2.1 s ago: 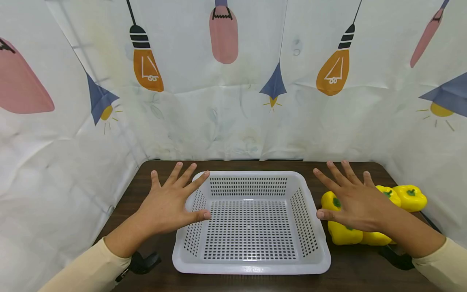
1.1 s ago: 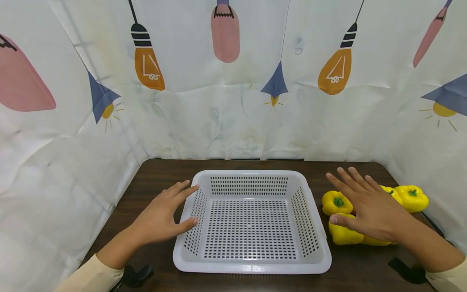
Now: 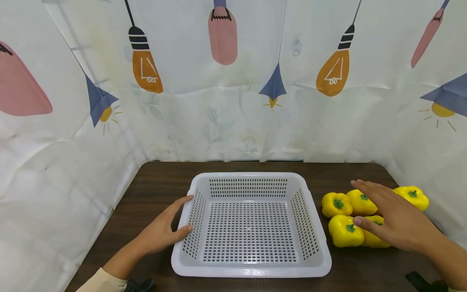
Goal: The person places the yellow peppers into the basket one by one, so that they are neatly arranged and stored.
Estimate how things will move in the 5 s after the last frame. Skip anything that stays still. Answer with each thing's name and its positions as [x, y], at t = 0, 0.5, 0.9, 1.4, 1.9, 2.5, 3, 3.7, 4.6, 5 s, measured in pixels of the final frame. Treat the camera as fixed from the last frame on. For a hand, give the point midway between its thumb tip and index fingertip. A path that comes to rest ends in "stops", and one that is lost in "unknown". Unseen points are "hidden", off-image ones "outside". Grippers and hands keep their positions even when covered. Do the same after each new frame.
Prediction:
yellow bell pepper: hidden [401, 228] [401, 228] [401, 228] [401, 228] [401, 228] [404, 229] [414, 222] [403, 204] [390, 198]
right hand: [348, 203] [365, 207] [380, 209] [395, 212] [401, 218] [400, 225] [403, 228] [414, 220] [405, 201] [391, 195]

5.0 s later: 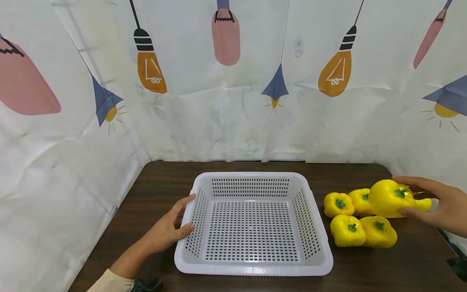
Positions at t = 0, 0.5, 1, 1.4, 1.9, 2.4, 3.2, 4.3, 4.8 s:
yellow bell pepper: [391, 199] [375, 195] [359, 192] [346, 189] [334, 186] [321, 183] [303, 181] [283, 181] [274, 181]
right hand: [393, 196] [375, 191] [358, 189] [345, 188] [333, 185] [320, 182] [301, 179] [279, 178] [270, 180]

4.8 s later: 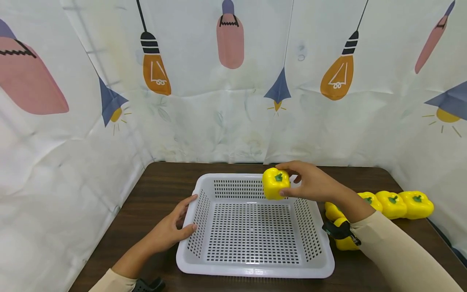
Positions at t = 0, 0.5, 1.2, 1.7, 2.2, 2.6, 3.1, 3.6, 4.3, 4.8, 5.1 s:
yellow bell pepper: [276, 183] [267, 186] [256, 187] [250, 190] [244, 192] [238, 194] [233, 195] [229, 195] [224, 198] [221, 200] [219, 199]
right hand: [272, 182] [263, 184] [252, 186] [245, 188] [238, 191] [233, 193] [226, 195] [222, 195] [217, 198] [214, 200] [212, 199]

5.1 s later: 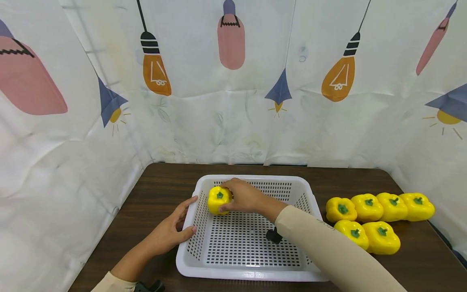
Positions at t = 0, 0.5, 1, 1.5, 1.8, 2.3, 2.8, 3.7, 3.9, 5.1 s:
right hand: [212, 201] [214, 198] [224, 190] [238, 186] [250, 186] [267, 187] [284, 190] [317, 199] [325, 203] [365, 219]

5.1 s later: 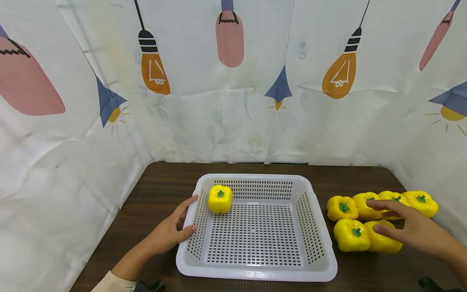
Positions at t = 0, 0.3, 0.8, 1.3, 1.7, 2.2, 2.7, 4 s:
yellow bell pepper: [383, 237] [383, 237] [383, 237] [383, 237] [383, 236] [386, 233] [388, 223] [353, 204]
right hand: [367, 217] [373, 221] [379, 227] [381, 234] [383, 236] [388, 232] [392, 220] [358, 200]

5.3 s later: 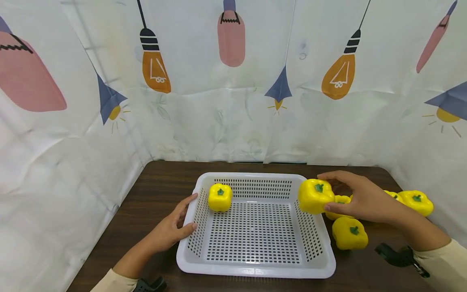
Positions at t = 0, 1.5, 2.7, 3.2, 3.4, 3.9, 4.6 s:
yellow bell pepper: [316, 196] [279, 195] [257, 199] [248, 204] [244, 206] [236, 209] [227, 214]
right hand: [315, 194] [278, 193] [254, 198] [244, 203] [239, 205] [231, 208] [221, 214]

